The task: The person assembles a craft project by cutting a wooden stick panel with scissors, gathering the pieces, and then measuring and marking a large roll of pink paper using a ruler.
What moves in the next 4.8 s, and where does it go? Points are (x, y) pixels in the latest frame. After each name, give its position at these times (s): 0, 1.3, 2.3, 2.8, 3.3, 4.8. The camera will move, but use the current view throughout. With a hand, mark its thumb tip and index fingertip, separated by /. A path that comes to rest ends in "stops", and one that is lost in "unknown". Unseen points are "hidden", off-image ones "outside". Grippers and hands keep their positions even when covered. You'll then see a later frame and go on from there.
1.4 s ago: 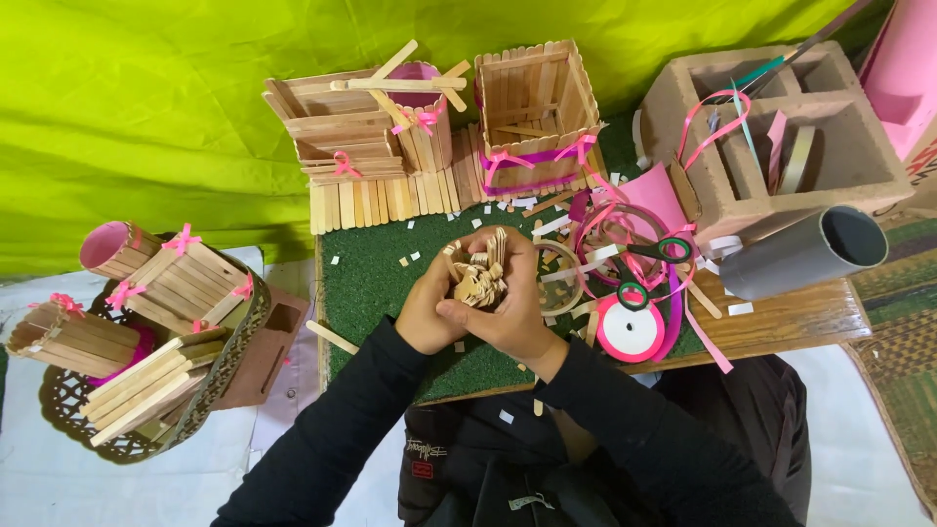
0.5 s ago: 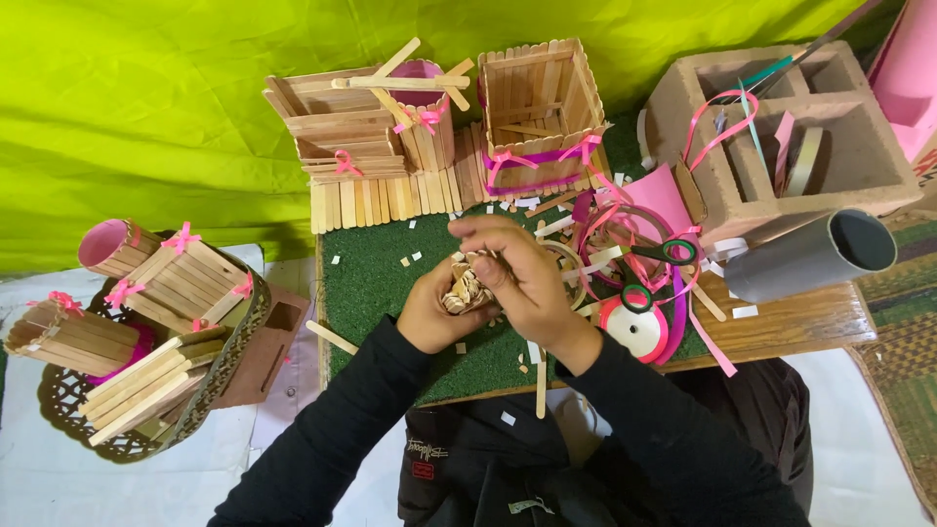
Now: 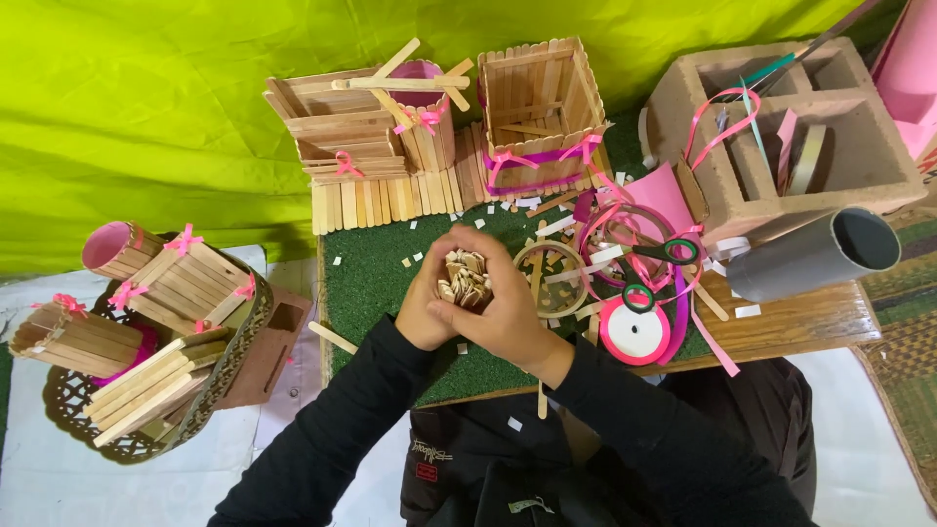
bundle of wooden popsicle sticks: (466, 280) (475, 280) (827, 7) (811, 31) (790, 33) (725, 74)
left hand: (496, 314)/(471, 246) (488, 310)/(439, 205) (502, 332)/(461, 222) (501, 333)/(469, 229) (498, 332)/(468, 231) (495, 325)/(475, 237)
right hand: (429, 306)/(464, 223) (437, 290)/(457, 242) (815, 1)/outside (804, 10)/outside (777, 26)/outside (750, 14)/outside

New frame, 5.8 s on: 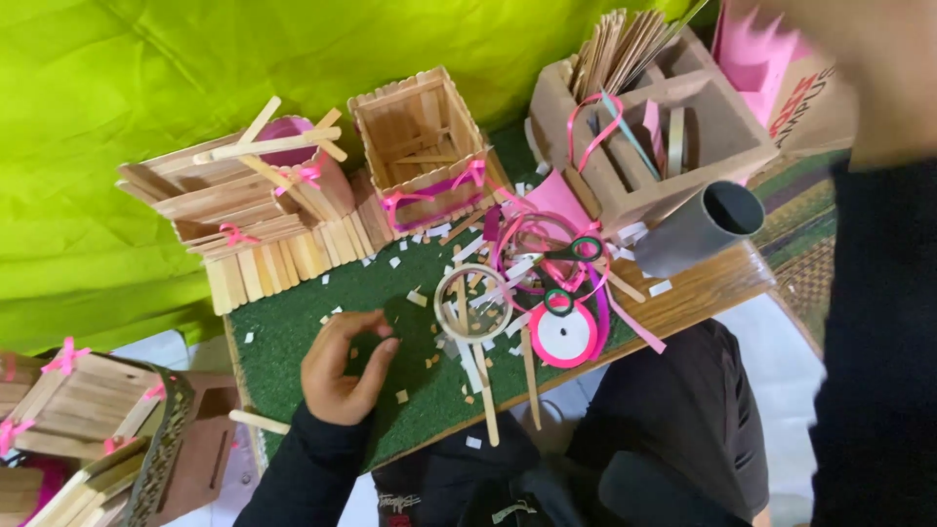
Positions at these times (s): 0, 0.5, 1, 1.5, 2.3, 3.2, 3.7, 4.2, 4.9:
small pink paper piece: (556, 201) (536, 207) (546, 172) (518, 156) (511, 148) stops
large roll of pink paper: (754, 62) (754, 62) (754, 62) (754, 62) (754, 62) outside hidden hidden (332, 467)
left hand: (395, 343)/(379, 312) (377, 332)/(372, 319) (375, 336)/(371, 319) (378, 342)/(371, 322) (356, 332)/(353, 318) (333, 316)/(328, 305) (359, 335)/(343, 316) (563, 512)/(532, 443) outside/(421, 520)

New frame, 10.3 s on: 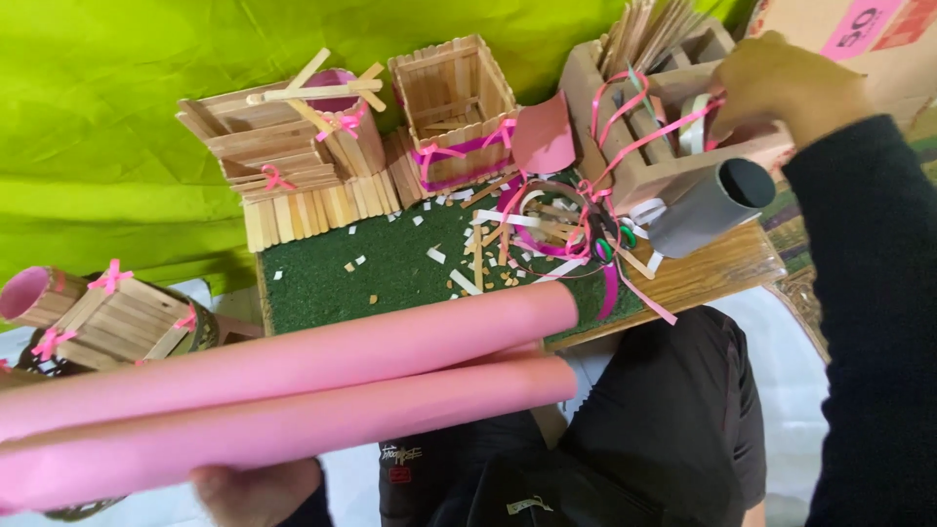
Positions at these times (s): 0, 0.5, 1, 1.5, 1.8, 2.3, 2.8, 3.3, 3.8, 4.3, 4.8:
large roll of pink paper: (278, 398) (286, 319) (399, 314) (385, 314) (392, 308) (397, 308) (376, 306) (364, 309) (380, 297) (375, 280) (381, 270)
gray plastic tube: (712, 208) (712, 208) (712, 208) (712, 208) (712, 208) (772, 194) (661, 264) (546, 336) (489, 337) (377, 353) (379, 351)
left hand: outside/(211, 489) (322, 370)/(327, 329) (366, 350)/(265, 340) (417, 373)/(399, 326) (414, 385)/(395, 345) (405, 385)/(393, 351) (416, 346)/(409, 332) (447, 375)/(419, 343) (426, 408)/(425, 416) (423, 429)/(411, 411) (382, 427)/(366, 419)
right hand: (723, 130)/(724, 96) (528, 355)/(499, 275) (548, 330)/(516, 268) (577, 294)/(569, 243) (698, 225)/(793, 154) (748, 201)/(809, 170) unknown

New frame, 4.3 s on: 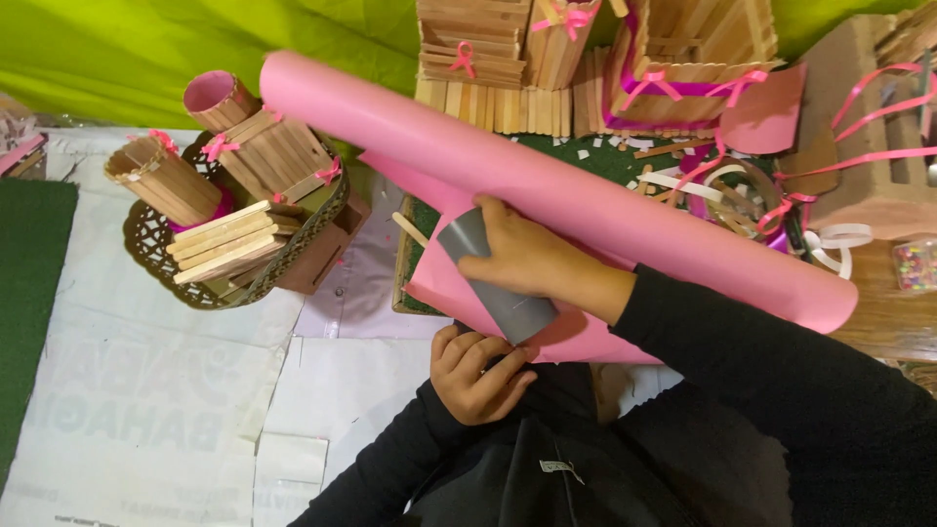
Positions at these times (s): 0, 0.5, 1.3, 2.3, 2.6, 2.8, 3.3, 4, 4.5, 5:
large roll of pink paper: (549, 205) (555, 197) (567, 207) (575, 214) (568, 213) (575, 201) (541, 216) (554, 237) (564, 239) (576, 246)
gray plastic tube: (498, 277) (506, 276) (492, 272) (509, 275) (511, 277) (538, 282) (643, 313) (714, 332) (745, 340) (772, 342)
left hand: (540, 368)/(531, 346) (494, 348)/(482, 334) (448, 292)/(413, 280) (458, 289)/(410, 241) (467, 291)/(430, 244) (460, 288)/(443, 264) (447, 304)/(459, 267) (623, 349)/(645, 302) (690, 356)/(729, 326) (723, 354)/(744, 322)
right hand: (458, 268)/(480, 206) (473, 270)/(488, 196) (498, 290)/(481, 238) (516, 274)/(505, 238) (519, 281)/(509, 243) (541, 306)/(534, 252) (647, 352)/(639, 277) (727, 368)/(712, 301) (761, 369)/(738, 315) (784, 403)/(797, 332)

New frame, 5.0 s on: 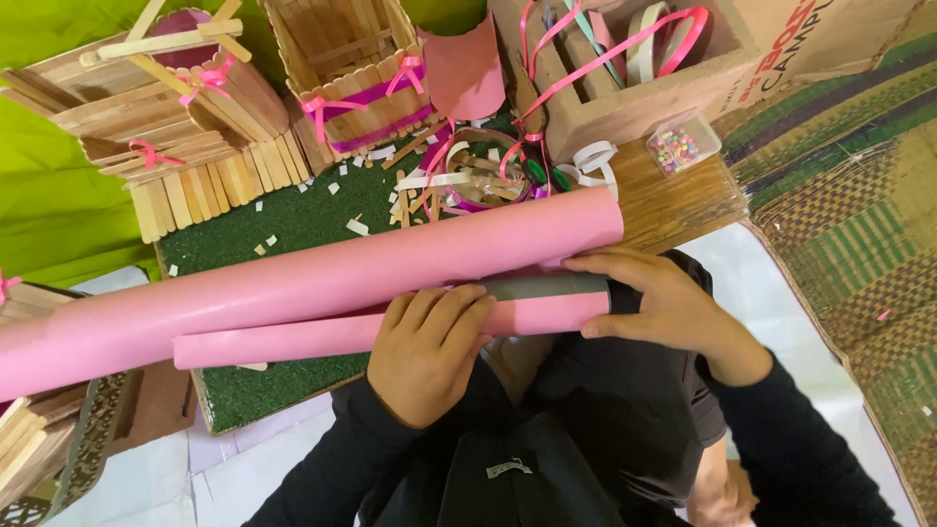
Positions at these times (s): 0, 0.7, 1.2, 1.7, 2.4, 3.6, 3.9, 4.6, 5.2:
large roll of pink paper: (322, 296) (320, 285) (288, 309) (270, 311) (249, 302) (262, 289) (253, 291) (241, 290) (248, 278)
gray plastic tube: (545, 288) (521, 290) (518, 309) (504, 299) (461, 266) (468, 278) (462, 273) (456, 276) hidden
left hand: (498, 327)/(496, 293) (482, 346)/(471, 286) (473, 360)/(471, 296) (458, 344)/(449, 288) (437, 315)/(417, 257) (428, 319)/(418, 277) (421, 309)/(407, 261) (411, 291)/(404, 274) (429, 278)/(418, 260)
right hand: (585, 333)/(568, 265) (572, 336)/(557, 276) (569, 282)/(559, 196) (550, 243)/(503, 180) (534, 243)/(531, 208) (510, 311)/(505, 244) (499, 310)/(491, 243) (494, 318)/(482, 264) (492, 288)/(477, 246)

